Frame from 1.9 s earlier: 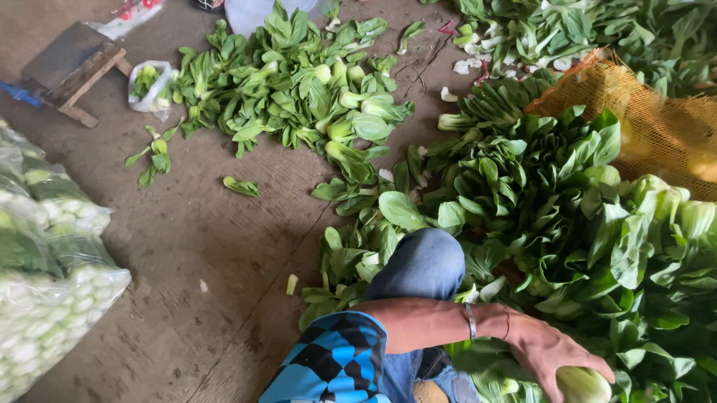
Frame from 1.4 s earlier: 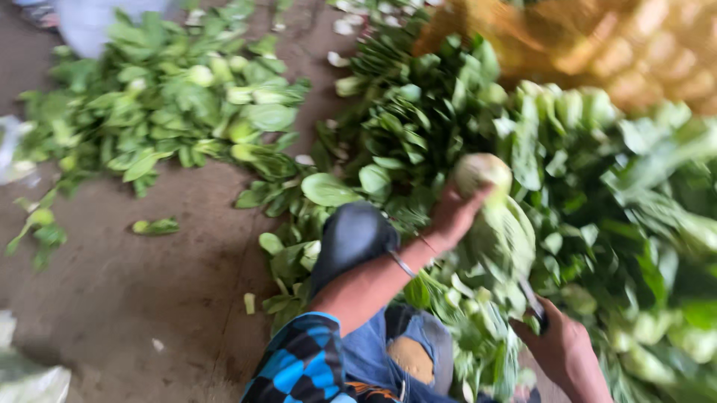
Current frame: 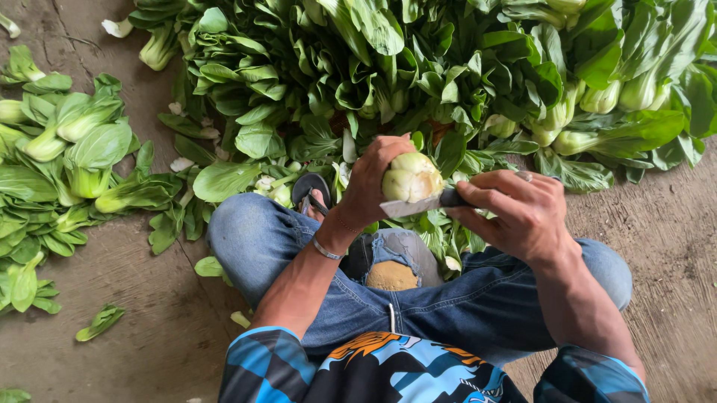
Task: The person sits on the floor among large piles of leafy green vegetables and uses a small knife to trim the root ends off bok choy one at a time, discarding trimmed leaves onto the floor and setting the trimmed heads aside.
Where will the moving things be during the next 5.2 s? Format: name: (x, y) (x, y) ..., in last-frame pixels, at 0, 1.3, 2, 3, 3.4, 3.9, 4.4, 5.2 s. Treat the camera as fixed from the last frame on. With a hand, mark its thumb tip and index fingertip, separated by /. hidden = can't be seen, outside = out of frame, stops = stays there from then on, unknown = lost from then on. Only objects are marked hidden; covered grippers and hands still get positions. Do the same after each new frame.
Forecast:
small black-handled knife: (435, 201) (447, 145) (465, 178) (433, 202) (491, 138) (485, 91) (450, 118) (408, 65)
bok choy head: (412, 182) (443, 208) (431, 186) (412, 181) (411, 185) (186, 167) (33, 248) hidden
left hand: (431, 194)/(410, 150) (418, 175)/(389, 185) (440, 225)/(436, 131) (426, 202)/(409, 155) (423, 210)/(405, 152) (171, 165)/(162, 156) (3, 284)/(4, 284) (143, 49)/(150, 39)
right hand: (455, 205)/(466, 187) (438, 197)/(425, 176) (443, 212)/(447, 144) (449, 210)/(462, 190) (501, 149)/(519, 140) (506, 111)/(515, 104) (469, 131)/(475, 119) (394, 77)/(414, 78)

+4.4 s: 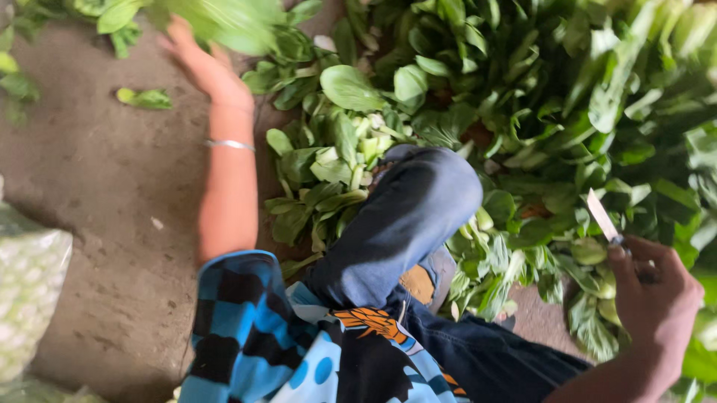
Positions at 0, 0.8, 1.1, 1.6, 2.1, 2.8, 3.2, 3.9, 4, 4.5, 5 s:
small black-handled knife: (612, 233) (602, 161) (636, 43) hidden hidden (542, 146) (578, 168) hidden hidden hidden (612, 318)
bok choy head: hidden hidden hidden hidden hidden hidden hidden (595, 234) (594, 231) (589, 244) (638, 244)
left hand: (183, 27)/(170, 25) outside outside (619, 14)/(607, 21) (611, 32)/(602, 20) (626, 31)/(614, 37) outside outside outside (636, 5)/(628, 15) (581, 237)/(695, 184)
right hand: (619, 255)/(630, 251) (583, 158)/(594, 173) (591, 55)/(656, 47) (502, 141)/(524, 133) (506, 105)/(524, 104) (531, 128)/(544, 131) (555, 163)/(602, 159) (564, 230)/(604, 247) (577, 220)/(621, 242) (608, 249)/(623, 254) (696, 281)/(672, 285)

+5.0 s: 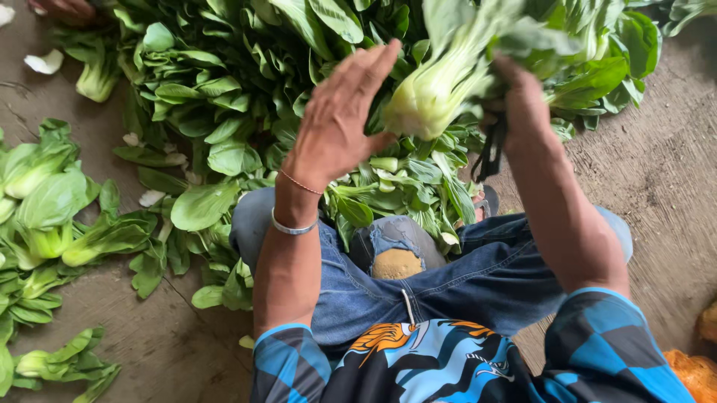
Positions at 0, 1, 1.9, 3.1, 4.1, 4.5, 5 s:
small black-handled knife: (493, 140) (496, 99) (467, 123) (505, 120) (452, 164) (458, 166) (474, 164)
bok choy head: (448, 81) (403, 104) (428, 160) (414, 133) (434, 144) (433, 150) (437, 159)
left hand: (397, 140)/(391, 46) (433, 130)/(392, 76) (448, 170)/(424, 126) (439, 171)/(420, 117) (445, 168)/(426, 120) (442, 168)/(431, 124) (449, 178)/(440, 135)
right hand: (497, 62)/(492, 80) (503, 123)/(510, 89) (444, 152)/(466, 131) (506, 139)/(525, 122) (462, 178)/(479, 157) (462, 180)/(477, 159) (476, 182)/(494, 160)

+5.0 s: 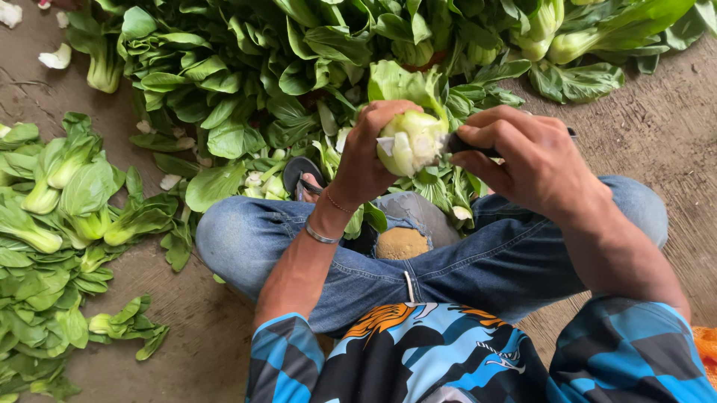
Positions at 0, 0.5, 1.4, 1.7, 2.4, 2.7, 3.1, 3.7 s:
small black-handled knife: (446, 143) (476, 132) (520, 87) (482, 110) (456, 154) (449, 162) (446, 172) (449, 179)
bok choy head: (411, 137) (413, 160) (461, 133) (433, 131) (421, 136) (416, 139) (418, 148) (420, 158)
left hand: (428, 156)/(408, 112) (438, 194)/(420, 128) (422, 195)/(443, 102) (457, 167)/(442, 95) (441, 165)/(423, 110) (440, 162)/(421, 111) (437, 164)/(423, 117) (431, 165)/(427, 127)
right hand: (450, 163)/(467, 138) (488, 144)/(506, 118) (481, 157)/(486, 82) (457, 152)/(479, 95) (464, 169)/(473, 142) (459, 174)/(465, 149) (457, 180)/(461, 156) (458, 188)/(461, 163)

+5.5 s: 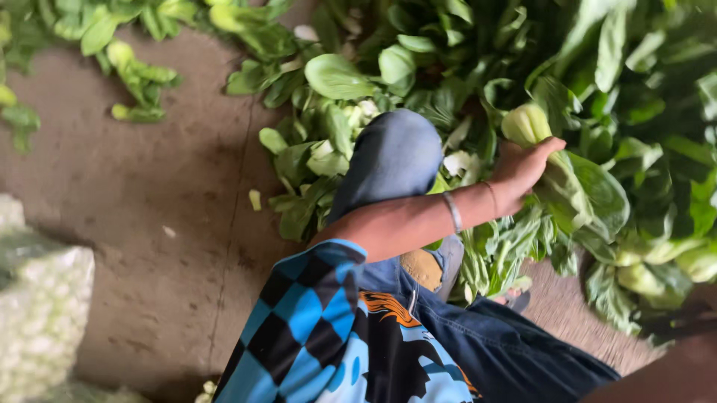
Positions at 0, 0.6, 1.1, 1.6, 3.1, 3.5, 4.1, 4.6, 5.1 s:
small black-handled knife: hidden hidden (696, 327) (700, 270) (671, 271) (594, 259) (614, 269) (623, 277) (607, 267)
small bok choy head: hidden (429, 187) (419, 208) (489, 197) (559, 229) (568, 217) (560, 227) (558, 248) (550, 244)
left hand: (564, 140)/(559, 145) (435, 32)/outside (450, 211)/(428, 189) (491, 202)/(517, 172) (553, 241)/(591, 225) (574, 253)/(584, 214) (572, 258)/(589, 220) (563, 283)/(585, 248) (558, 271)/(572, 233)

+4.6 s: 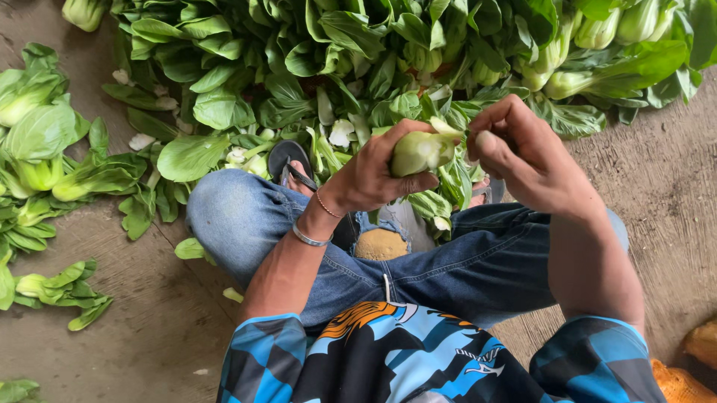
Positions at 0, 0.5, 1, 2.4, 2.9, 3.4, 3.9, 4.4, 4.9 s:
small black-handled knife: (476, 137) (466, 135) (503, 120) (508, 22) outside outside outside (460, 148) (536, 75)
small bok choy head: (423, 151) (423, 148) (425, 131) hidden hidden hidden hidden hidden hidden
large bok choy head: hidden hidden hidden hidden (395, 18) (435, 11) outside (365, 48) (370, 25)
left hand: (435, 185)/(435, 137) (440, 169)/(422, 128) (434, 111)/(433, 100) outside outside outside (404, 57)/(423, 78) (317, 21)/outside (409, 71)/outside
right hand: (473, 147)/(472, 129) (435, 166)/(459, 131) (468, 134)/(483, 96) (488, 43)/(506, 29) (398, 27)/outside (445, 1)/outside outside (450, 157)/(445, 90) (468, 91)/(526, 16)

